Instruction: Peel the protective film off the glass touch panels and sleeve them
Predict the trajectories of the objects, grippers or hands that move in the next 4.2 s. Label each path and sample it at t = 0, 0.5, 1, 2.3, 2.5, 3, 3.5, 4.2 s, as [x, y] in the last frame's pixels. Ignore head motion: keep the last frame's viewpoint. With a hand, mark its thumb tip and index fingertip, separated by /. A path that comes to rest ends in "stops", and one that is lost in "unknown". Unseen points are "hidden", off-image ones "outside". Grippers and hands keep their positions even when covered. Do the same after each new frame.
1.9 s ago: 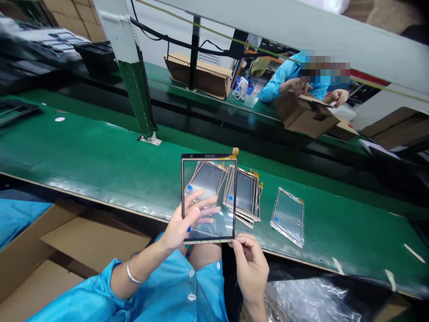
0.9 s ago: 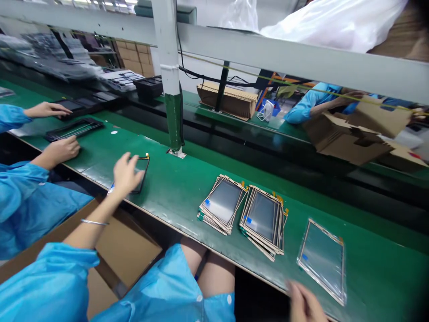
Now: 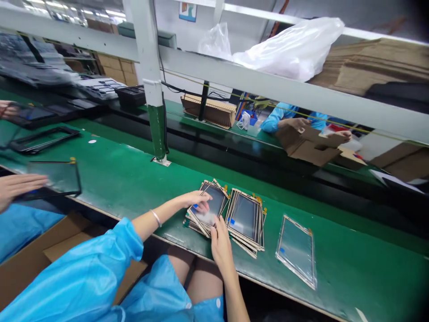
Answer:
glass touch panel: [209, 206] [207, 245] [199, 265] [209, 206] [220, 211] [218, 215] [210, 209] [204, 207]
tan adhesive backing strip: hidden hidden hidden hidden [214, 252] [210, 259] [207, 244] [227, 267]
left hand: [214, 196]/[212, 199] [206, 235]/[208, 237] [199, 255]/[203, 261] [201, 211]/[205, 198] [207, 215]/[213, 201] [206, 228]/[215, 211] [205, 216]/[211, 205] [198, 218]/[204, 203]
right hand: [217, 226]/[217, 216] [246, 221]/[236, 232] [233, 230]/[228, 229] [280, 305]/[276, 299] [264, 299]/[256, 294] [234, 263]/[234, 272] [210, 239]/[210, 249] [237, 258]/[239, 263]

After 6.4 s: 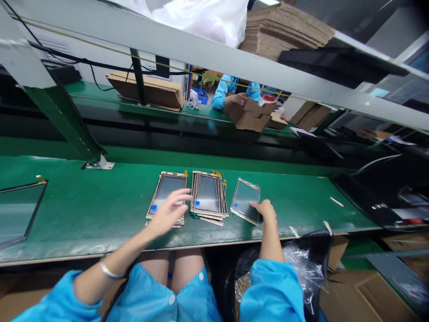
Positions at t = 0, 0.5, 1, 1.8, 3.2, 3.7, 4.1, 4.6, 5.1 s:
glass touch panel: [246, 200] [247, 199] [248, 198] [205, 205] [207, 256] [202, 233] [204, 241] [192, 270] [167, 272]
clear plastic sleeve: [246, 200] [247, 199] [248, 198] [205, 205] [232, 254] hidden hidden hidden hidden

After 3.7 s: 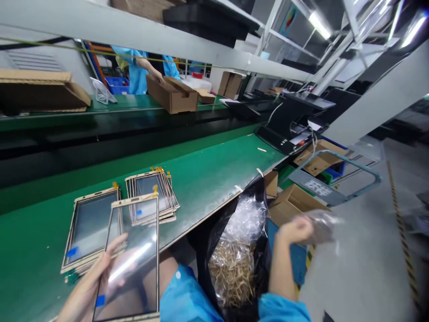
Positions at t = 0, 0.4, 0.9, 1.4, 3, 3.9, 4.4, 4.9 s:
glass touch panel: [131, 259] [141, 264] [123, 313] outside [78, 267] [65, 272] [75, 298] outside
tan adhesive backing strip: hidden hidden hidden hidden [95, 316] outside hidden hidden
left hand: [114, 250]/[120, 236] [119, 265]/[127, 243] [100, 318]/[130, 272] outside/[109, 288] [63, 279]/[77, 242] [54, 297]/[66, 257] [41, 307]/[90, 261] outside

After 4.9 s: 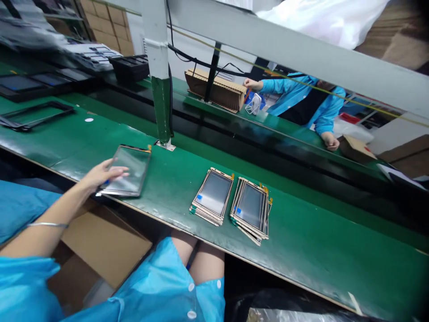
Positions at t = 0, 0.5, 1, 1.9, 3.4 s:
glass touch panel: [127, 171] [107, 163] stops
glass touch panel: [214, 192] [214, 192] [216, 191] [211, 240] [218, 204]
left hand: [126, 171]/[122, 160] [180, 180]/[180, 174] [213, 184]/[214, 185] [212, 229]/[218, 223] [209, 201]/[214, 188]
right hand: [274, 256]/[268, 253] [226, 216]/[227, 209] [218, 214]/[221, 203] [250, 218]/[240, 225] [284, 301]/[281, 303]

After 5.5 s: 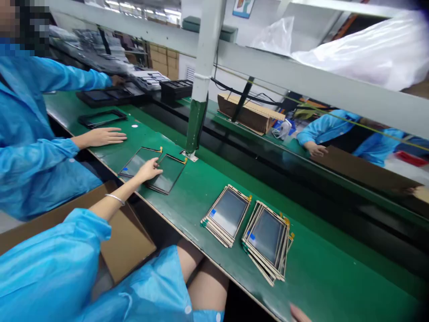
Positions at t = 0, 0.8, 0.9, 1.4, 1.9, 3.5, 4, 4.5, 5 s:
glass touch panel: [166, 174] [155, 174] stops
glass touch panel: [227, 212] [229, 208] [233, 206] [220, 240] [204, 263] [214, 225] [216, 265] [217, 253] [231, 223]
tan adhesive backing strip: hidden hidden hidden hidden hidden hidden [257, 217] [274, 267] hidden
left hand: [168, 172]/[164, 159] [240, 185]/[239, 179] [245, 191]/[243, 182] [231, 227]/[232, 225] [225, 260]/[226, 262] [220, 215]/[223, 210] [224, 264]/[235, 262] [225, 236]/[231, 237] [226, 219]/[232, 206]

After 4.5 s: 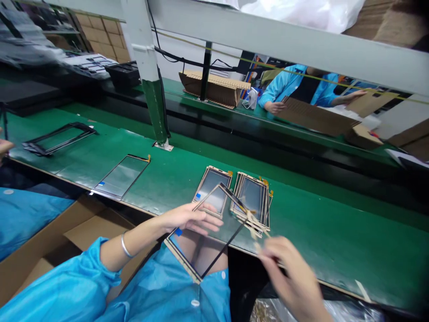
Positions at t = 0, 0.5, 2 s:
glass touch panel: [206, 231] [214, 200] [212, 207]
left hand: [208, 214]/[216, 212] [207, 198]/[212, 184] [204, 204]/[213, 194]
right hand: [270, 261]/[264, 262] [282, 291]/[276, 287] [277, 256]/[283, 263]

